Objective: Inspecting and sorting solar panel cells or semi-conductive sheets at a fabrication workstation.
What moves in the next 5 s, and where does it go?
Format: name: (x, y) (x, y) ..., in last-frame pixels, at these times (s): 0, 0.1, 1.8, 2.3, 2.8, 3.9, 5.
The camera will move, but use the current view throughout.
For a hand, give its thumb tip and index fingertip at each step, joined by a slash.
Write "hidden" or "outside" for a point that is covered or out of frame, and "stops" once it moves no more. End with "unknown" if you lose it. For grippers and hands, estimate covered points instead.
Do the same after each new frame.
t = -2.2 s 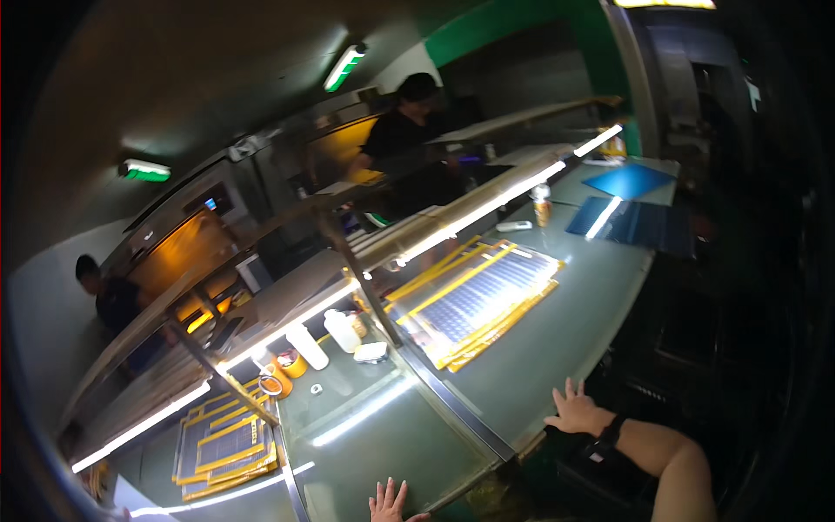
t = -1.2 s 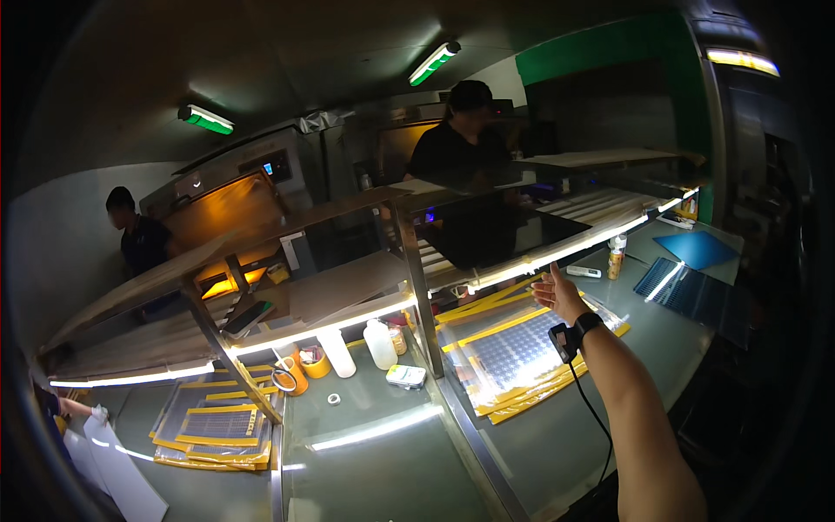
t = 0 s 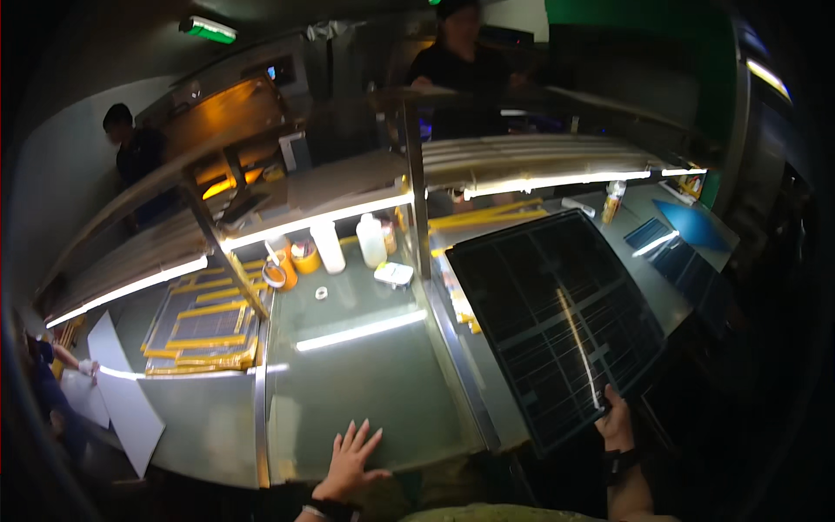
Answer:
blue coated panel: (555, 324) (551, 351) (551, 427) (529, 359) stops
blue coated panel: hidden hidden hidden hidden outside outside (292, 451)
left hand: (391, 476)/(380, 433) (389, 472)/(381, 434) outside outside outside unknown
right hand: (607, 383)/(603, 377) (596, 402)/(589, 399) (597, 420)/(587, 417) (577, 359)/(571, 350) (593, 383)/(588, 386) (462, 484)/(455, 483) (410, 495)/(387, 497)

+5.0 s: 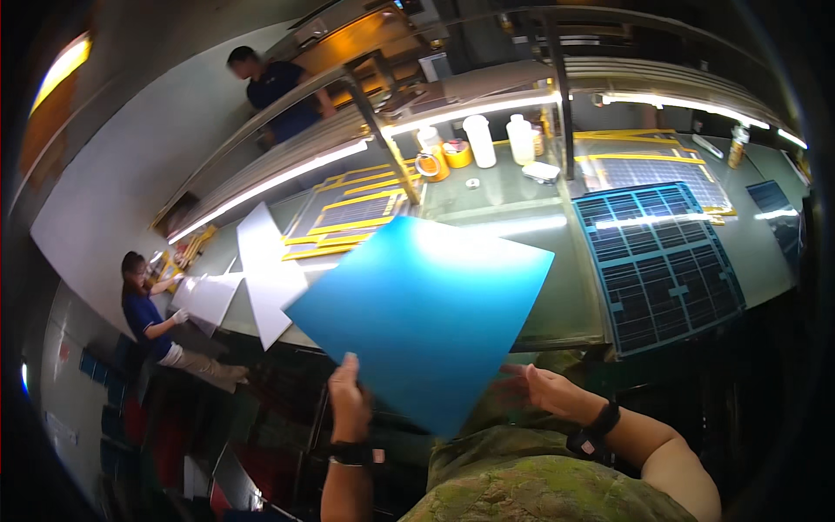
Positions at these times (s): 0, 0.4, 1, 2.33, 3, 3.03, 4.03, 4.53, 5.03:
blue coated panel: (656, 268) (656, 268) (656, 268) (685, 240) (674, 281) (676, 282) (670, 262) stops
blue coated panel: (424, 313) (488, 313) (499, 293) stops
black patterned transparent film: hidden hidden hidden (688, 233) (674, 279) (677, 279) (670, 255) (711, 161) (683, 287)
left hand: (353, 361)/(365, 368) (424, 387)/(441, 392) (466, 372)/(479, 389) (579, 277)/(579, 275) (639, 321)/(637, 285) (638, 323)/(637, 287) (628, 307)/(620, 276) (652, 323)/(652, 290) (594, 266)/(605, 276)
right hand: (526, 370)/(502, 373) (566, 374)/(562, 368) (654, 349)/(656, 335) (707, 318)/(709, 293) (740, 340)/(740, 348) (739, 338)/(743, 341) (663, 329)/(663, 331) (757, 207)/(756, 209) (762, 342)/(758, 346)

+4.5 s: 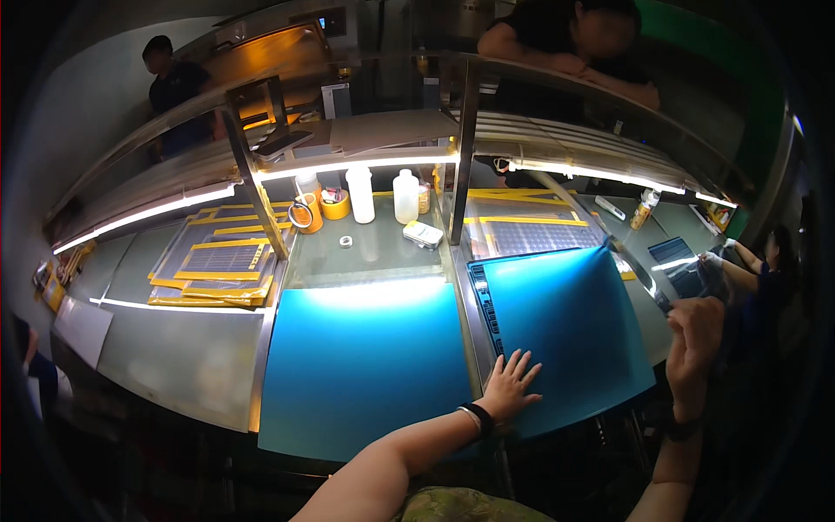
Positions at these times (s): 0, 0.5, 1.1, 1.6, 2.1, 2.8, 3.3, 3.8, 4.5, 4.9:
black patterned transparent film: (633, 268) (576, 369) (460, 345) (375, 376) (363, 373) (367, 371) stops
left hand: (539, 396)/(539, 363) (476, 340)/(488, 347) (316, 349)/(317, 348) (260, 432)/(257, 429) (261, 432)/(256, 429) (275, 439)/(264, 436) (275, 445)/(277, 458) (286, 465)/(286, 471) (309, 330)/(288, 300) (305, 326)/(285, 297)
right hand: (678, 320)/(676, 321) (665, 421)/(661, 423) (569, 433)/(574, 422) (482, 449)/(487, 454) (482, 444)/(488, 447) (495, 442)/(500, 435) (456, 334)/(463, 307) (446, 310)/(456, 282) (452, 321)/(459, 288) (462, 374)/(470, 336)

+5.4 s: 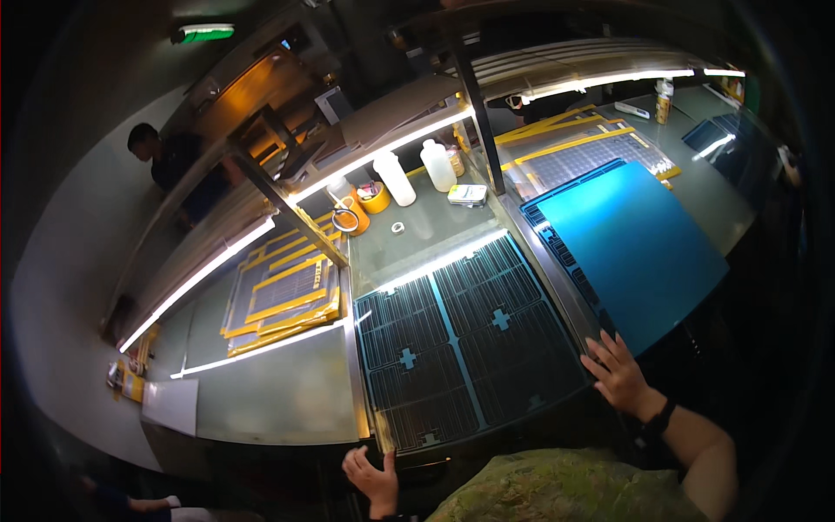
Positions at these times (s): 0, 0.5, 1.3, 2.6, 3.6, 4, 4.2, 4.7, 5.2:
blue coated panel: (629, 248) (629, 248) (629, 247) (639, 274) (639, 261) (632, 253) stops
blue coated panel: (459, 346) (429, 353) (473, 333) (478, 353) stops
black patterned transparent film: (459, 346) (428, 352) hidden hidden hidden hidden hidden hidden hidden
black patterned transparent film: hidden hidden hidden (639, 274) (660, 162) (660, 287) (637, 287) (468, 366) (466, 343)
left hand: (392, 450)/(368, 448) (234, 406)/(244, 396) (458, 395)/(436, 358) (565, 304)/(613, 303) (598, 292)/(600, 297) (570, 272)/(582, 280) (543, 298)/(546, 294) (365, 370)/(367, 370) (361, 336)/(366, 333)
right hand: (599, 385)/(585, 363) (565, 295)/(558, 286) (701, 274)/(711, 277) (614, 399)/(626, 367) (762, 246)/(760, 243) (735, 349)/(736, 345) (728, 348)/(733, 329) (598, 397)/(602, 399) (598, 394)/(606, 396)

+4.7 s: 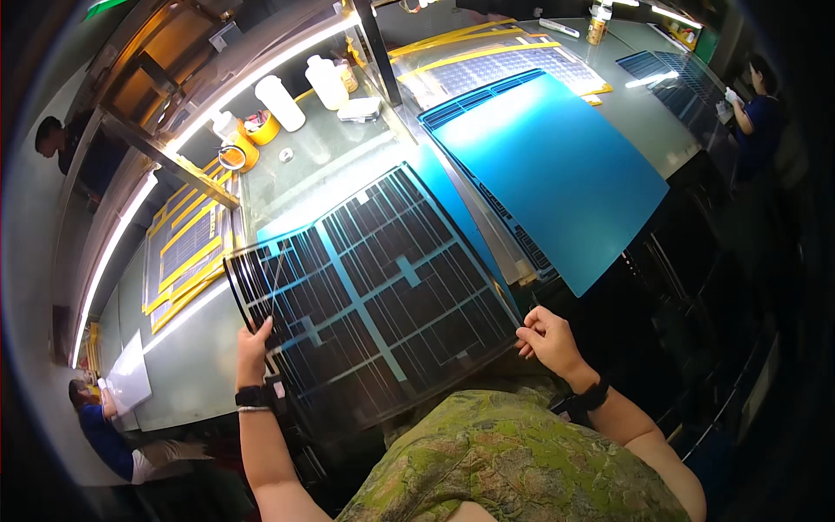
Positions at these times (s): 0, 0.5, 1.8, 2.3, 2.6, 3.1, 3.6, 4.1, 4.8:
blue coated panel: (437, 202) (437, 202) (437, 202) (437, 202) (437, 202) (437, 202) (437, 202) (387, 281) (392, 288)
black patterned transparent film: (372, 300) (365, 275) (392, 282) (385, 285) (388, 289) (389, 288) (385, 288) (388, 280) (397, 285)
left hand: (271, 318)/(273, 317) (258, 283)/(263, 278) (289, 254)/(283, 240) (290, 255)/(278, 240) (295, 264)/(277, 242) (296, 268)/(271, 244) unknown
right hand: (524, 328)/(529, 330) (523, 325)/(533, 327) (557, 321)/(563, 319) (542, 335)/(543, 311) (488, 261)/(476, 217) (439, 190)/(436, 152) (530, 352)/(533, 308) (534, 321)/(537, 335) (525, 307)/(515, 301)

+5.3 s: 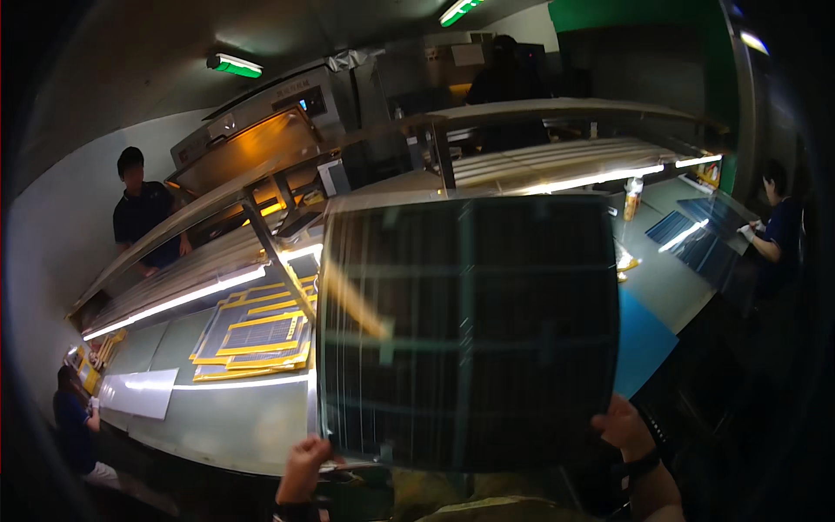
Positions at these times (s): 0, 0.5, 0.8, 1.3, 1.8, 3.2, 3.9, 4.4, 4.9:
blue coated panel: (642, 339) (642, 339) (642, 339) (577, 342) (582, 349) outside outside outside outside
blue coated panel: (467, 333) (536, 92) hidden hidden hidden hidden hidden hidden hidden
black patterned transparent film: (467, 333) (536, 92) hidden hidden hidden hidden hidden hidden hidden
left hand: (327, 445)/(334, 450) (403, 457)/(392, 425) (399, 477)/(385, 434) (396, 478)/(379, 433) (407, 462)/(392, 432) outside outside outside outside
right hand: (588, 423)/(582, 396) (585, 144)/(576, 137) (544, 118)/(535, 125) (659, 345)/(675, 327) (672, 344)/(667, 346) (474, 434)/(459, 422) (490, 423)/(473, 408) (494, 418)/(477, 404) (497, 415)/(478, 401)

